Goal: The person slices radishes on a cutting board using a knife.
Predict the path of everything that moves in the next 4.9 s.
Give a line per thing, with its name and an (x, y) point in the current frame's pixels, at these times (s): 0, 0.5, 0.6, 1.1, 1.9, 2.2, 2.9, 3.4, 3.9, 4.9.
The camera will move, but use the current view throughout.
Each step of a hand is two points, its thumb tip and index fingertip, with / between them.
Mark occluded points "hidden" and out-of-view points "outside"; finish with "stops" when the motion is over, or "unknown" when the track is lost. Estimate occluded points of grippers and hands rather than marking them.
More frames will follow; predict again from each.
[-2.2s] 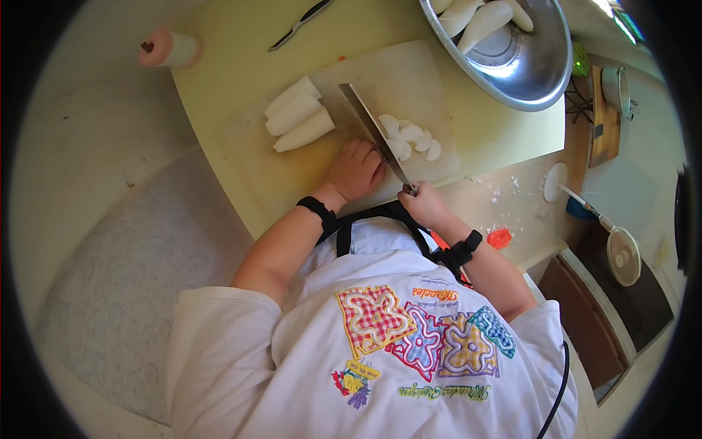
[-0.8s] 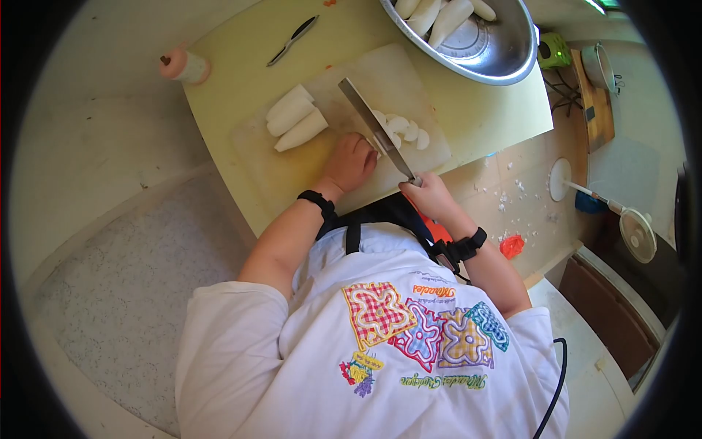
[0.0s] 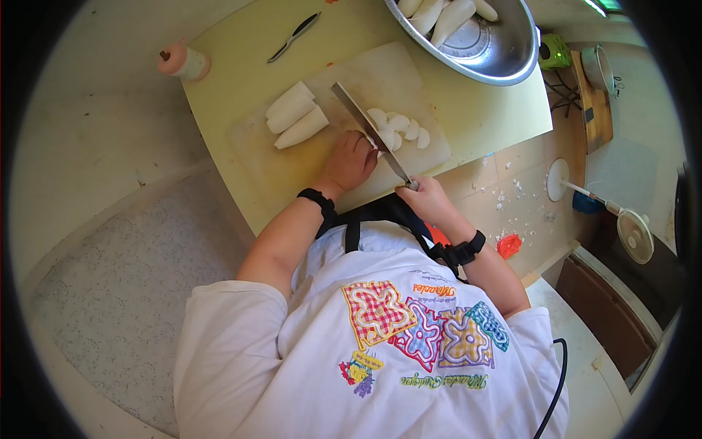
right hand: (399, 189)/(404, 193) (398, 189)/(403, 192) (398, 189)/(402, 191) (398, 188)/(399, 192) (396, 186)/(403, 195) (395, 186)/(403, 196) (390, 183)/(397, 190) (389, 182)/(397, 190) (384, 172)/(398, 186) (393, 171)/(403, 200)

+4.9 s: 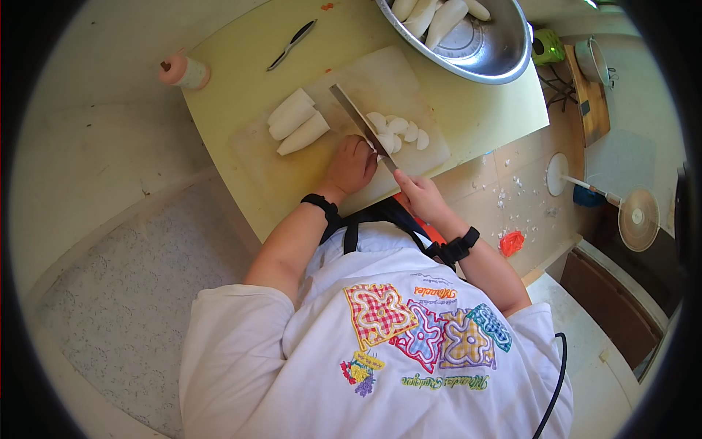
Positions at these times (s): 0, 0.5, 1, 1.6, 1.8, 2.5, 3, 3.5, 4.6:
steel cleaver: (372, 135) (370, 135) (369, 132) (372, 136) (373, 135) (372, 138) (370, 138) (376, 147) (379, 150)
right hand: (394, 173)/(406, 201) (394, 172)/(407, 200) (393, 168)/(409, 198) (393, 171)/(404, 199) (395, 168)/(405, 198) (400, 172)/(409, 202) (398, 174)/(409, 203) (404, 180)/(412, 210) (410, 185)/(418, 214)

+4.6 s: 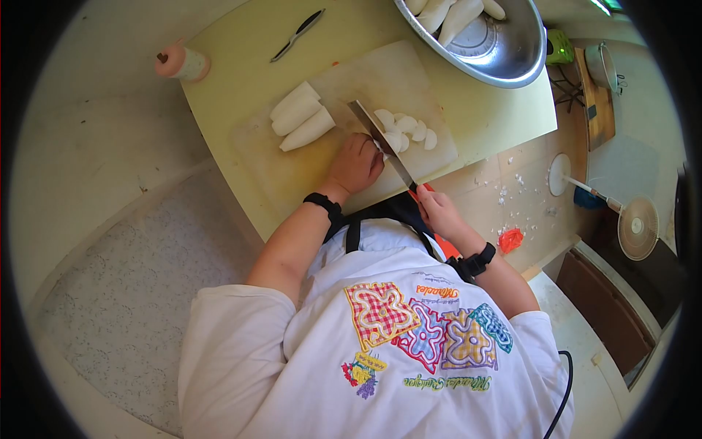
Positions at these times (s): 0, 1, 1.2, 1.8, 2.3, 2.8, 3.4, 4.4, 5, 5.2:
steel cleaver: (386, 149) (391, 155) (391, 155) (374, 132) (393, 158) (394, 162) (370, 127) (406, 170) (417, 173) (418, 171)
left hand: (379, 157)/(375, 149) (379, 156)/(376, 150) (379, 156)/(375, 151) (379, 157)/(378, 149) (380, 157)/(377, 148) (380, 157)/(375, 150) (380, 158)/(376, 150) (388, 170)/(387, 159) (394, 161)/(396, 141) (397, 166)/(404, 145)
right hand: (417, 187)/(423, 216) (423, 192)/(427, 224) (423, 191)/(428, 222) (402, 161)/(410, 196) (423, 195)/(428, 226) (423, 198)/(427, 228) (396, 159)/(406, 192) (438, 202)/(445, 196) (441, 199)/(449, 194) (442, 197)/(450, 191)

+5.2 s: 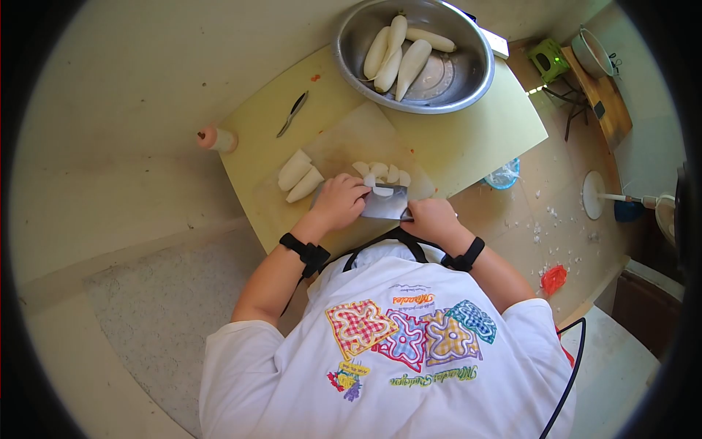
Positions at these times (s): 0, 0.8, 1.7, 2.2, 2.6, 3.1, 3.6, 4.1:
steel cleaver: (381, 203) (377, 207) (383, 190) (395, 189) (381, 193) (367, 209) stops
small radish wedge: (370, 180) hidden (343, 183) (367, 164) (372, 160) stops
left hand: (360, 201)/(367, 184) (359, 184)/(358, 167) (346, 194)/(337, 179) (363, 173)/(357, 159) (346, 201)/(343, 184) (352, 202)/(349, 194) (353, 201)/(350, 189) (359, 205)/(350, 189)
right hand: (406, 223)/(415, 217) (408, 226)/(419, 220) (412, 228)/(417, 251) (420, 231)/(421, 256) (407, 235)/(411, 257) (392, 242)/(401, 260) (387, 238)/(400, 256) (385, 235)/(399, 255)

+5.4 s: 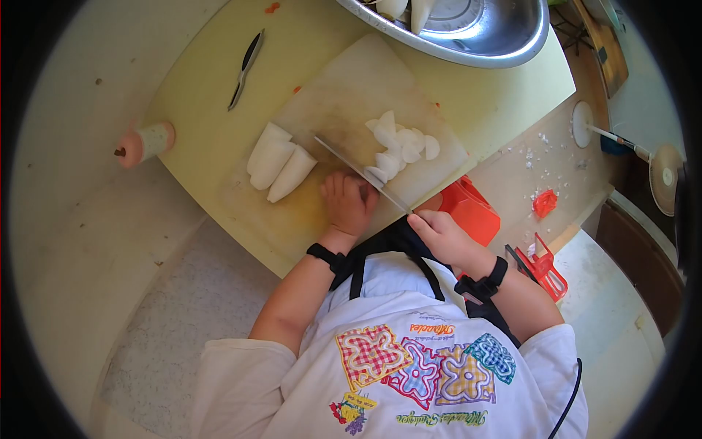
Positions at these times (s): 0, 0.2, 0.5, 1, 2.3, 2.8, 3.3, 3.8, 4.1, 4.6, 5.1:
steel cleaver: (367, 179) (363, 174) (361, 169) (370, 169) (368, 185) (359, 184) (366, 186) (374, 190) (377, 191) (381, 193) (379, 185)
right hand: (410, 217)/(419, 233) (404, 216)/(411, 228) (400, 215)/(415, 228) (405, 223)/(409, 223) (408, 239)/(417, 242) (406, 238)/(414, 242) (411, 243)/(418, 246) (418, 246)/(423, 249) (420, 247)/(426, 251) (421, 245)/(426, 247) (414, 231)/(429, 242)

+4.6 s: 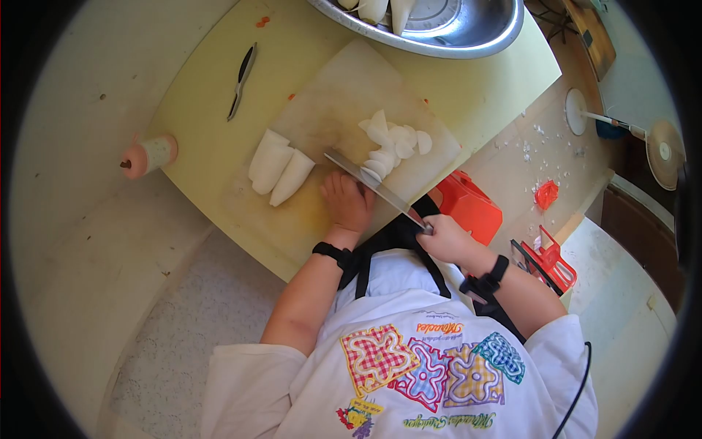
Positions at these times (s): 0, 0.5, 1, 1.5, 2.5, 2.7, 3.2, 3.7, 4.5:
steel cleaver: (378, 190) (375, 181) (377, 187) (374, 192) (372, 192) (375, 193) (379, 194) (390, 203) (387, 198)
right hand: (422, 237)/(427, 240) (413, 223)/(429, 233) (421, 226)/(431, 246) (417, 229)/(430, 246) (420, 242)/(427, 245) (421, 242)/(427, 244) (426, 244)/(432, 249) (434, 252)/(438, 256) (427, 242)/(432, 244)

